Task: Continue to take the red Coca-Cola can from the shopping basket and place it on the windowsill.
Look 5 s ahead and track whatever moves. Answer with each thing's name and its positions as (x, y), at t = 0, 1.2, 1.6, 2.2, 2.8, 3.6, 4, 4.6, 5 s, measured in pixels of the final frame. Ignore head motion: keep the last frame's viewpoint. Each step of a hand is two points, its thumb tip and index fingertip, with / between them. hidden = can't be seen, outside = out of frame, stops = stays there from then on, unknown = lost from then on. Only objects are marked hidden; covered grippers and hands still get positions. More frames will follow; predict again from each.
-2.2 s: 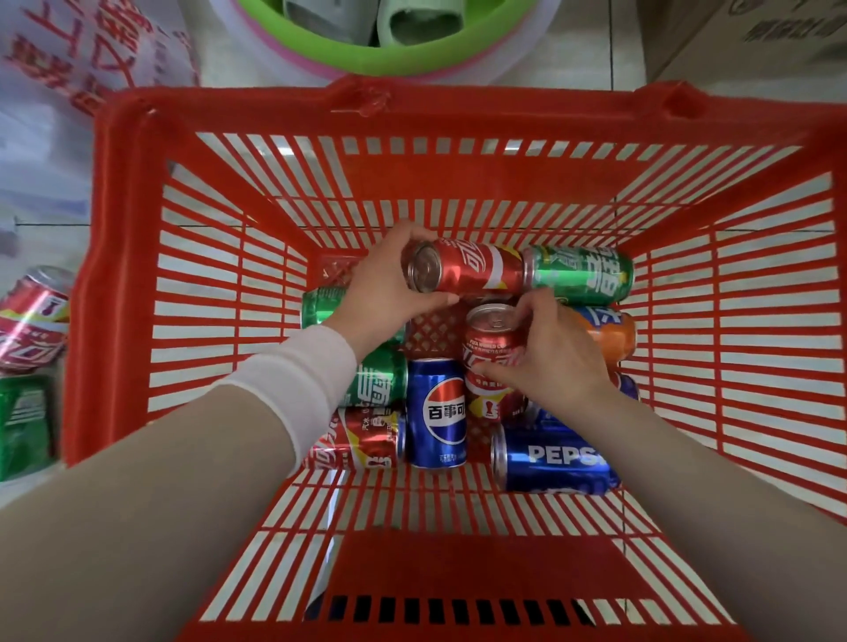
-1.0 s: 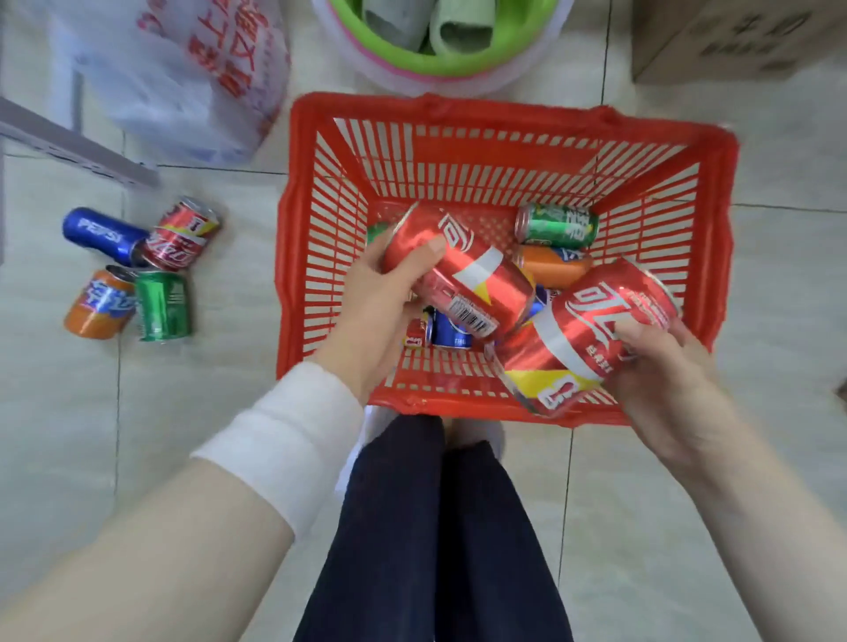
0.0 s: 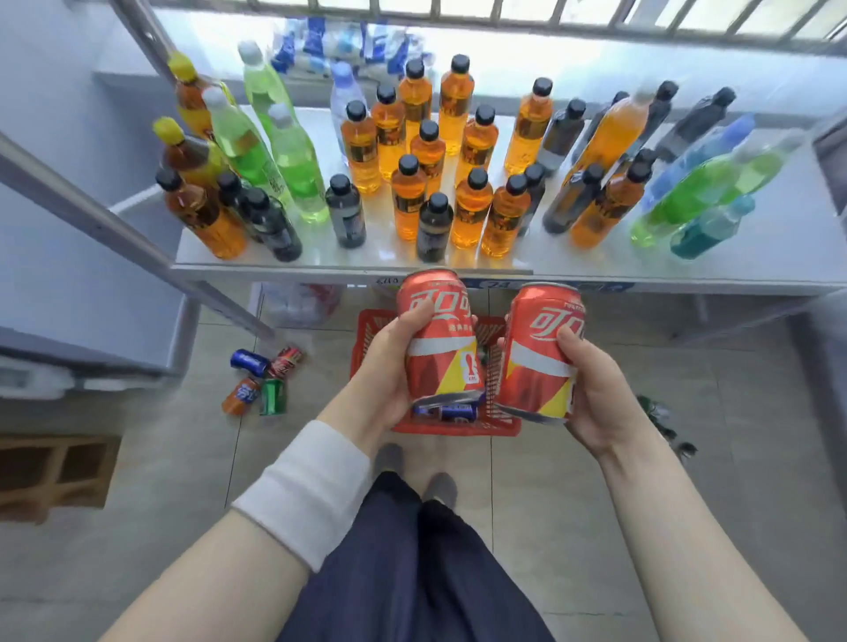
red Coca-Cola can: (439, 338) outside outside outside outside outside outside outside outside
red Coca-Cola can: (540, 352) outside outside outside outside outside outside outside outside
left hand: (451, 305)/(459, 312) outside unknown

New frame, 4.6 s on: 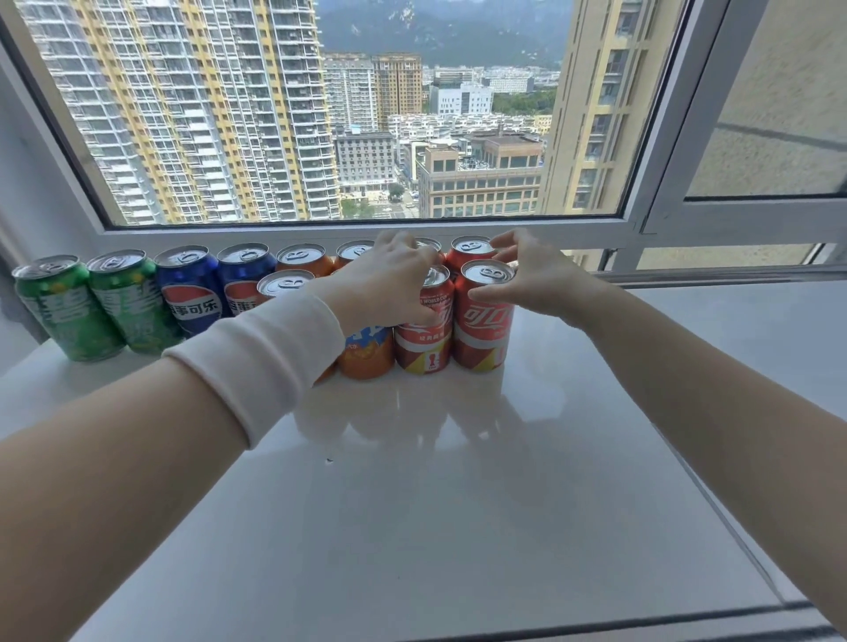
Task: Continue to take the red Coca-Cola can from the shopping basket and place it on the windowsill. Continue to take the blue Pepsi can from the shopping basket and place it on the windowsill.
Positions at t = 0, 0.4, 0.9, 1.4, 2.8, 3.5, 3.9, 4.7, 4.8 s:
left hand: (442, 315)/(438, 253) (458, 332)/(442, 267) (511, 533)/(481, 416) outside outside outside outside outside outside
right hand: (463, 291)/(488, 244) (494, 318)/(531, 251) (571, 536)/(615, 419) outside outside outside outside outside outside

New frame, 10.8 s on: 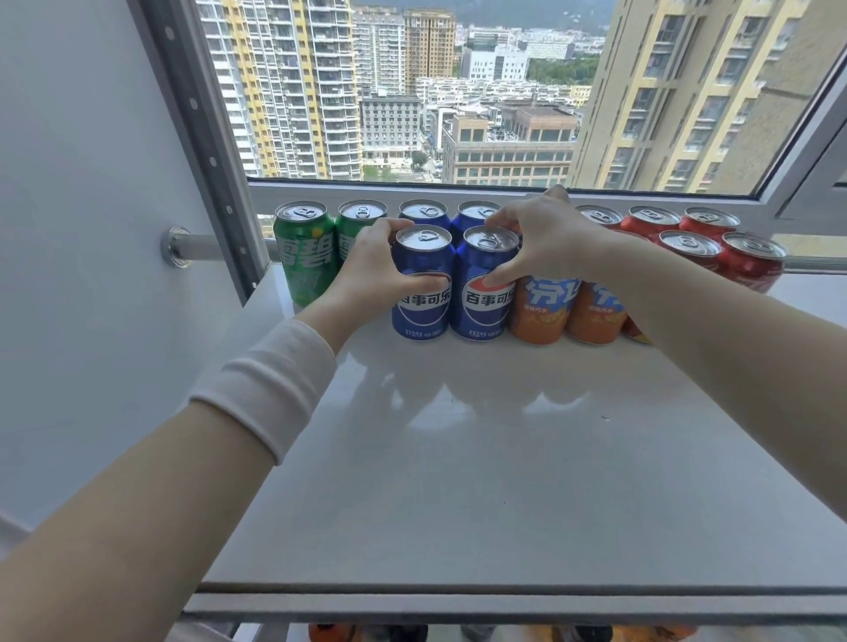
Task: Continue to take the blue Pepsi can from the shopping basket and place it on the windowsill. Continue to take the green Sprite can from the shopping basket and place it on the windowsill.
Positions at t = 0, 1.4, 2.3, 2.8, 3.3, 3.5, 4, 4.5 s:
left hand: (449, 283)/(413, 227) outside/(784, 441) outside outside outside outside outside outside
right hand: (476, 279)/(483, 218) outside outside outside outside outside outside outside

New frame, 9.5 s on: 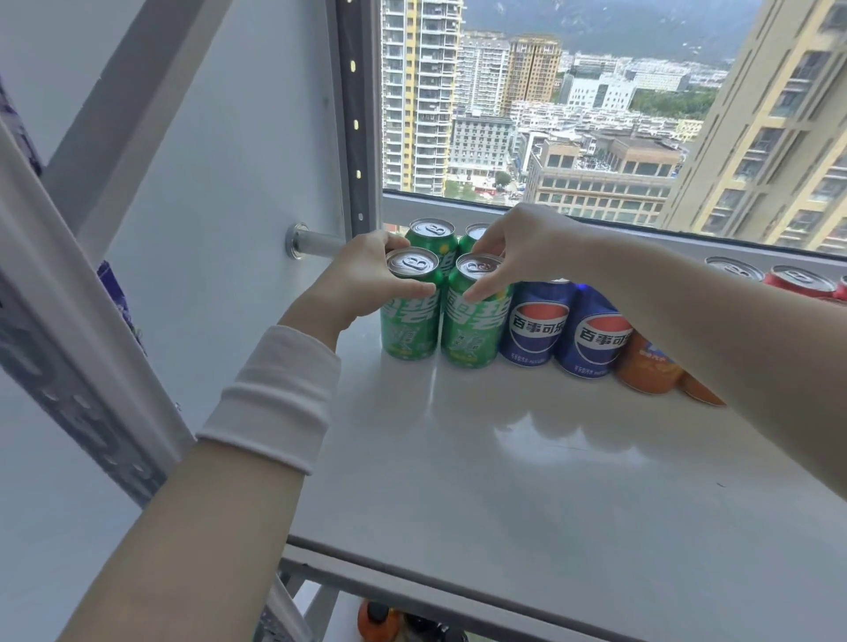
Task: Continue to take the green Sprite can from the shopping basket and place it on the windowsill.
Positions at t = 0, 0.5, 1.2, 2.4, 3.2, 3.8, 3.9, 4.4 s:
left hand: (436, 291)/(410, 244) (441, 278)/(416, 236) (445, 269)/(416, 233) (446, 259)/(398, 212) outside outside unknown
right hand: (457, 296)/(474, 262) (457, 287)/(470, 246) (453, 288)/(471, 246) (488, 254)/(523, 209) outside outside unknown

